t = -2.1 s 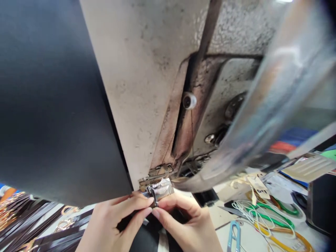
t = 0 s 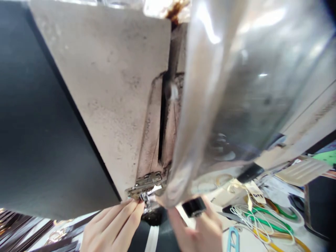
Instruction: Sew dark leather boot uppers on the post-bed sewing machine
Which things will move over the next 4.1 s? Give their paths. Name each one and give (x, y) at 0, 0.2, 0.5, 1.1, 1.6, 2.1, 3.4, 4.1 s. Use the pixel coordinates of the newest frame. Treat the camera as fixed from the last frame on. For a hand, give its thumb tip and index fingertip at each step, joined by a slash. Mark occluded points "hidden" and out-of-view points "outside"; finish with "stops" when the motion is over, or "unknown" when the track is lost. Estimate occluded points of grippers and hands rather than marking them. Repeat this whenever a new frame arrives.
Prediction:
dark leather boot upper: (152, 235) (155, 236) (153, 237) (153, 237) (146, 236) outside outside outside
left hand: (131, 218)/(143, 207) (130, 221)/(140, 207) (127, 224)/(137, 206) (134, 209)/(140, 210) (118, 201)/(121, 192) (115, 216)/(117, 196) outside (141, 238)/(147, 240)
right hand: (175, 195)/(170, 198) (182, 184)/(180, 193) (176, 205)/(161, 212) (178, 210)/(156, 205) (199, 226)/(170, 227) (153, 250)/(142, 237) (156, 223)/(158, 245) (153, 238)/(157, 229)

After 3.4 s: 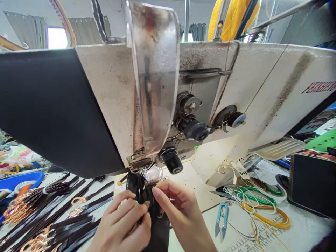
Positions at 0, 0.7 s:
left hand: (140, 211)/(150, 226) (143, 201)/(147, 201)
right hand: (154, 189)/(156, 206) (151, 199)/(154, 193)

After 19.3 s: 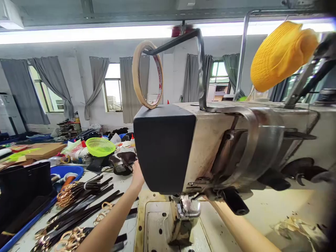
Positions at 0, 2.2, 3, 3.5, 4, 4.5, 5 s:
dark leather boot upper: hidden (192, 215) (196, 228) (193, 229) (195, 229) (193, 231) (202, 234)

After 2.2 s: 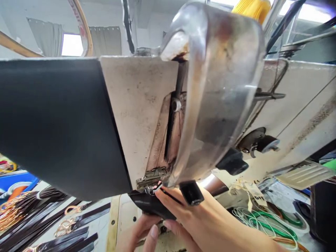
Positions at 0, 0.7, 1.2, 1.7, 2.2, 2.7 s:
dark leather boot upper: (155, 206) (157, 221) (158, 219) (158, 219) (158, 221) (163, 226)
right hand: (172, 212)/(157, 197) (169, 221)/(158, 197) (162, 232)/(161, 209) (169, 231)/(166, 210) (173, 237)/(159, 207) (176, 231)/(156, 199)

